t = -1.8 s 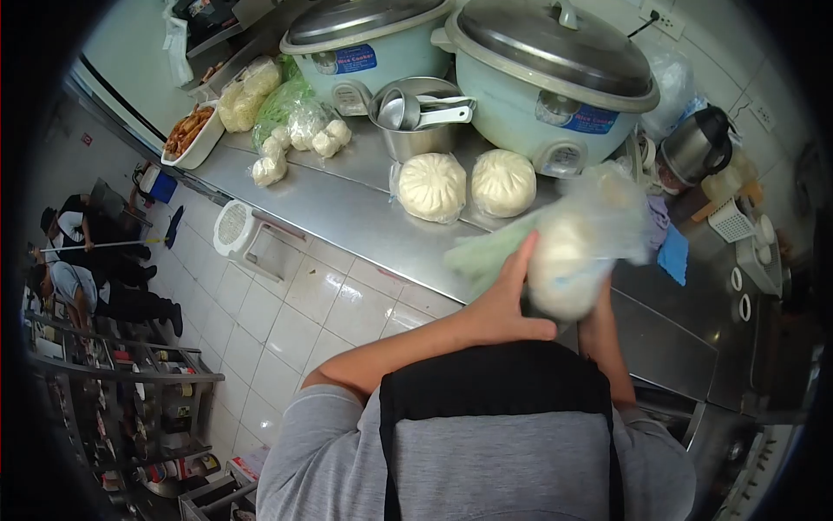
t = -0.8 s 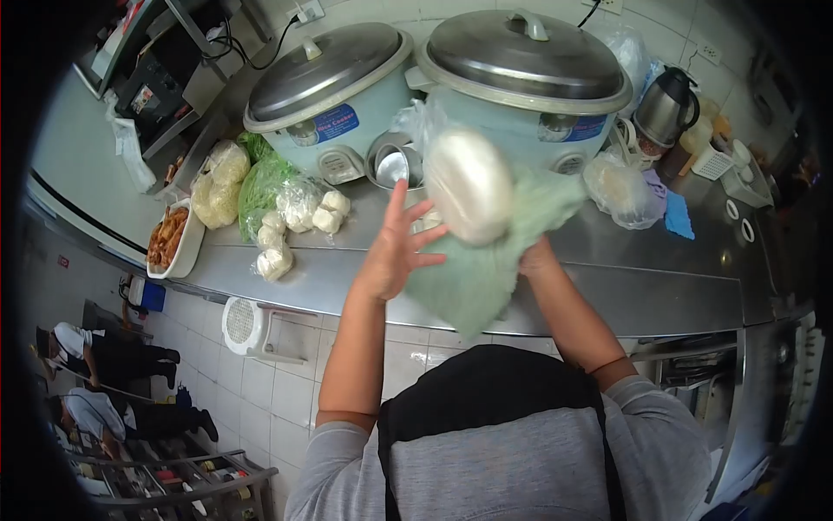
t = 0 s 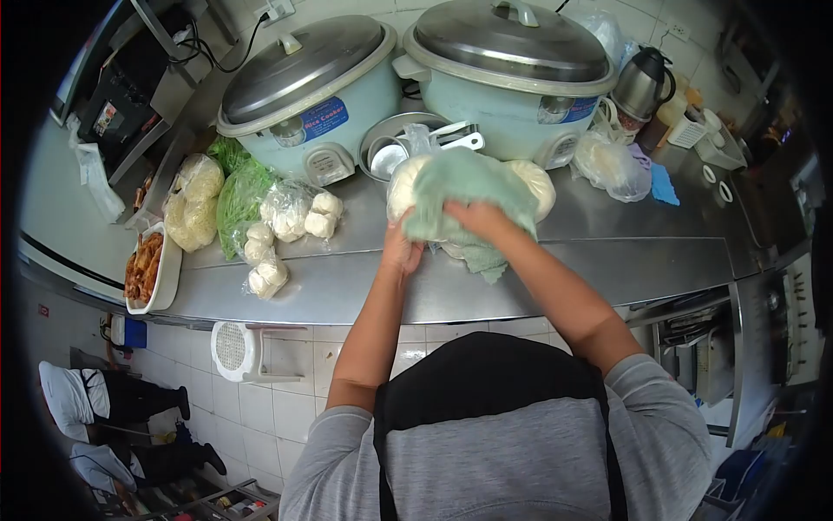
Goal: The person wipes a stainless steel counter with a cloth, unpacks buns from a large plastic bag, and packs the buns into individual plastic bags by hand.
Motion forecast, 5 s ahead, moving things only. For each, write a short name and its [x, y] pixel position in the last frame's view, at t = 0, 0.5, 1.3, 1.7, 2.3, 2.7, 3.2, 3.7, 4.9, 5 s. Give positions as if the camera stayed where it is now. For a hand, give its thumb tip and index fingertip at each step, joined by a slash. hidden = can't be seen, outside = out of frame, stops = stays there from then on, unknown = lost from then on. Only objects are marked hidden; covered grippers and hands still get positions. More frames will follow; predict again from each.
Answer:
large white bun in clear bag: [416, 189] [482, 226] [487, 229] [531, 230] [554, 211] [546, 209] [553, 233] [552, 260] [552, 243] [551, 240]
light green cloth: [471, 202] [506, 137] [582, 28] stops
left hand: [413, 209]/[415, 196] [462, 243]/[451, 205] [460, 262]/[450, 225] [533, 209]/[522, 191] [497, 153]/[502, 154] [516, 167]/[521, 173] [543, 217]/[538, 189] [553, 224]/[553, 225] [521, 186]/[528, 202] [526, 189]/[526, 197]
right hand: [446, 207]/[451, 181] [494, 133]/[486, 120] [509, 172]/[494, 167] [536, 195]/[531, 194] [574, 172]/[586, 176] [588, 166]/[577, 168] [545, 194]/[547, 189] [555, 171]/[548, 174] [579, 187]/[566, 185] [568, 199]/[558, 181]

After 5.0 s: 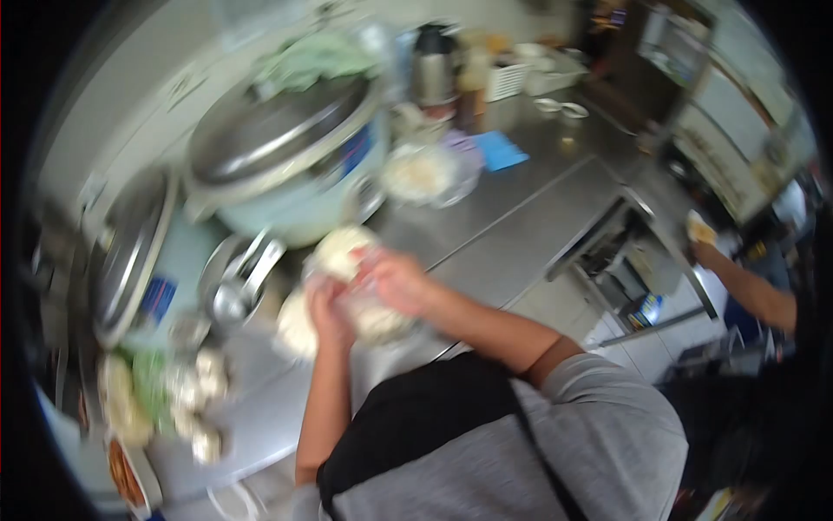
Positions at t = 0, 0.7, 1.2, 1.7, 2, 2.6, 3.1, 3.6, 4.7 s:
large white bun in clear bag: [376, 315] [394, 322] [396, 316] [382, 324] [385, 332] [383, 316] [374, 318] [388, 314] [391, 317]
left hand: [327, 282]/[333, 288] [368, 289]/[373, 269] [354, 292]/[349, 276] [361, 308]/[346, 277] [363, 316]/[343, 307] [341, 318]/[340, 336] [356, 274]/[351, 291] [360, 280]/[356, 288] [366, 294]/[357, 289]
right hand: [368, 269]/[353, 254] [367, 277]/[357, 274] [362, 280]/[359, 277] [368, 306]/[364, 309] [380, 306]/[363, 309] [405, 281]/[404, 282] [360, 284]/[352, 279] [374, 272]/[364, 267] [373, 282]/[372, 290]

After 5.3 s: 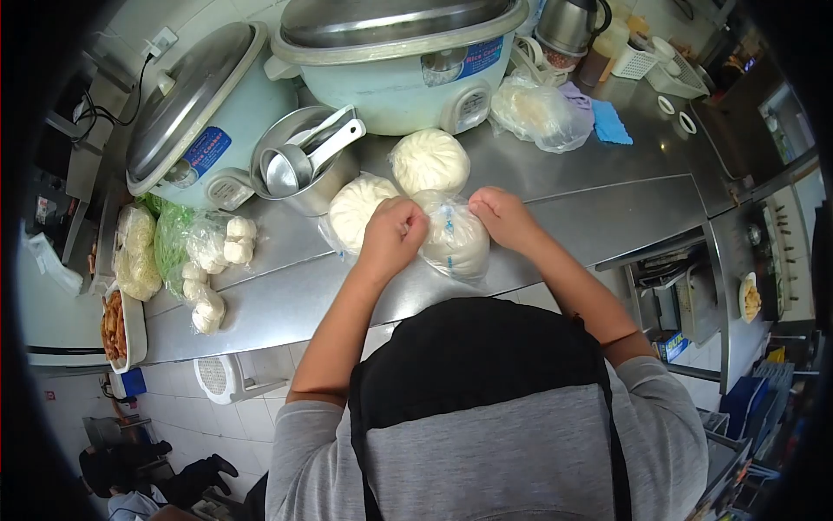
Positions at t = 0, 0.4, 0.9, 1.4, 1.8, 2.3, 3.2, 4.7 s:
large white bun in clear bag: [453, 240] [488, 219] [542, 186] stops
large white bun in clear bag: [429, 163] [429, 163] [431, 165] [445, 175] [459, 173] [372, 126] [406, 161] [416, 190]
light green cloth: outside outside outside outside outside [505, 90] [462, 249] [494, 248]
left hand: [423, 222]/[418, 219] [438, 198]/[432, 182] [416, 138]/[393, 141] [432, 162]/[429, 181] [449, 167]/[423, 162] [385, 150]/[352, 133] [346, 160]/[331, 139] [364, 168]/[350, 138]
right hand: [474, 209]/[471, 201] [508, 218]/[520, 182] [556, 82]/[557, 71] outside outside [495, 117]/[486, 93] [472, 104]/[414, 114] [443, 99]/[396, 106]

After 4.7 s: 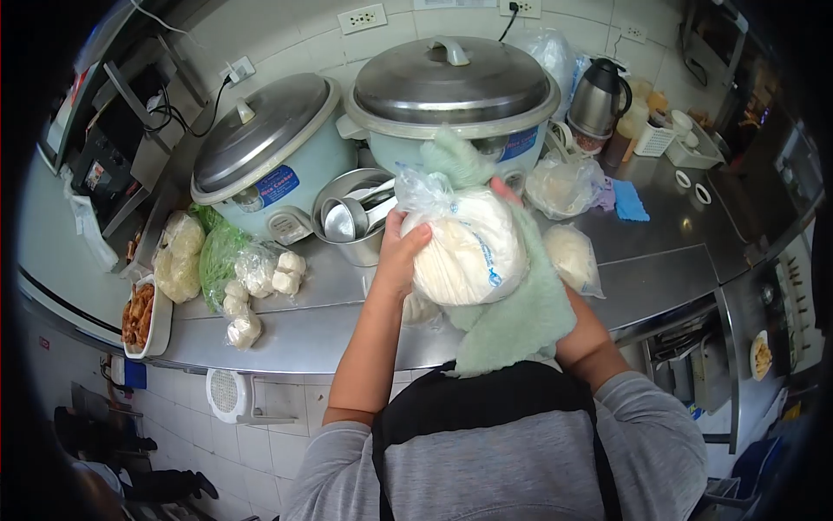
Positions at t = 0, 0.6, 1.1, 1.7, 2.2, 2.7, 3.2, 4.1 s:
large white bun in clear bag: [465, 247] [382, 231] [404, 275] [460, 306] [477, 294] [483, 290] [483, 273] [488, 311]
light green cloth: [518, 306] outside [429, 64] stops
left hand: [425, 228]/[413, 202] [342, 239]/[326, 218] [370, 241]/[402, 226] [444, 263]/[456, 262] [465, 279]/[464, 273] [466, 267]/[462, 259] [451, 258]/[455, 251] [484, 290]/[485, 267]
right hand: [489, 182]/[454, 182] outside [390, 219]/[377, 231] [457, 259]/[463, 258] [477, 264]/[481, 257] [480, 255]/[480, 249] [510, 219]/[494, 221] [472, 267]/[469, 250]

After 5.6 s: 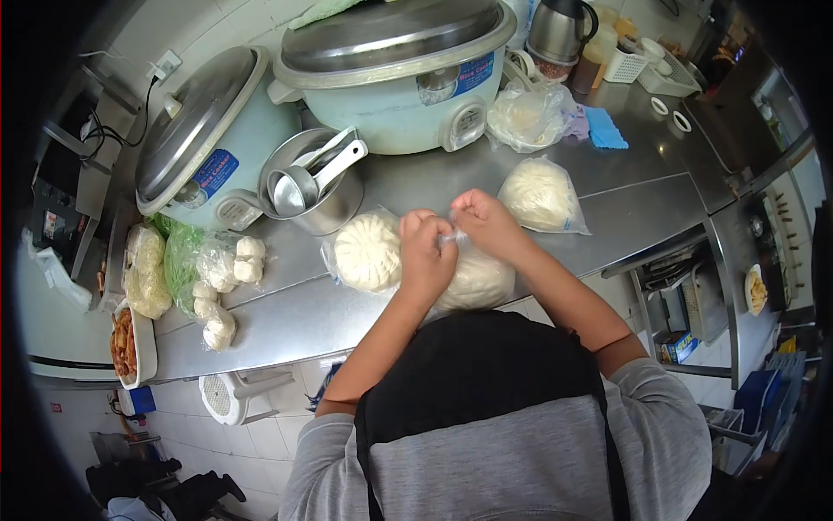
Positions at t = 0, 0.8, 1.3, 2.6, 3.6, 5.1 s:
large white bun in clear bag: [472, 277] [461, 291] [454, 282] [458, 275] [472, 281] [489, 189]
left hand: [444, 232]/[443, 225] [445, 259]/[439, 245] [415, 263]/[408, 260] [445, 235]/[442, 234] [457, 247]/[454, 244] [447, 181]/[460, 179]
right hand: [453, 214]/[455, 217] [459, 252]/[447, 254] [468, 250]/[465, 248] [460, 242]/[450, 231] [470, 249]/[470, 247] [538, 173]/[519, 152]

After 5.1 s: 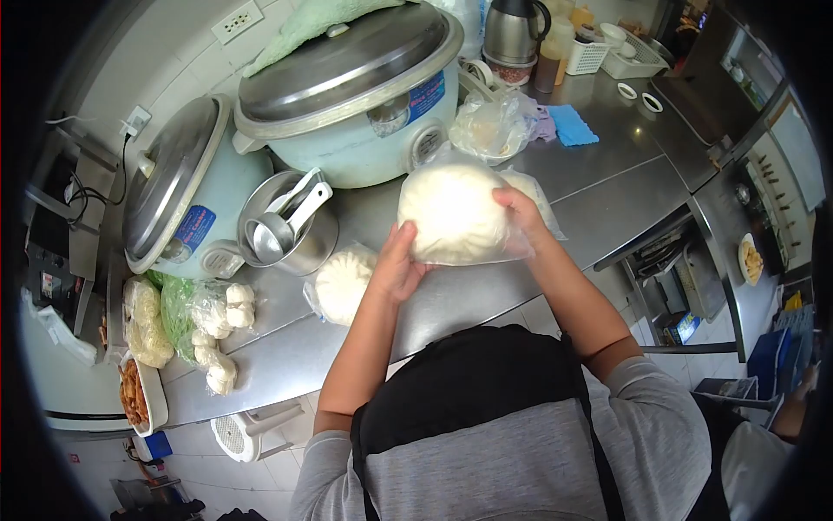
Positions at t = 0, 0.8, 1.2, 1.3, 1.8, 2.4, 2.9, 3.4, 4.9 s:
large white bun in clear bag: [531, 199] [564, 190] [566, 179] stops
large white bun in clear bag: [454, 212] [503, 200] stops
left hand: [406, 216]/[423, 208] [523, 226]/[508, 182] [499, 141]/[485, 115] [490, 135]/[471, 111] [489, 130]/[494, 122] [491, 108]/[493, 97] [489, 149]/[485, 137] [489, 144]/[482, 137] [482, 151]/[467, 135]
right hand: [496, 193]/[477, 172] [572, 153]/[569, 147] [505, 120]/[495, 114] [503, 119]/[494, 111] [495, 144]/[485, 136] [495, 137]/[485, 129] [497, 142]/[475, 121] [497, 144]/[472, 120] [479, 135]/[475, 129]

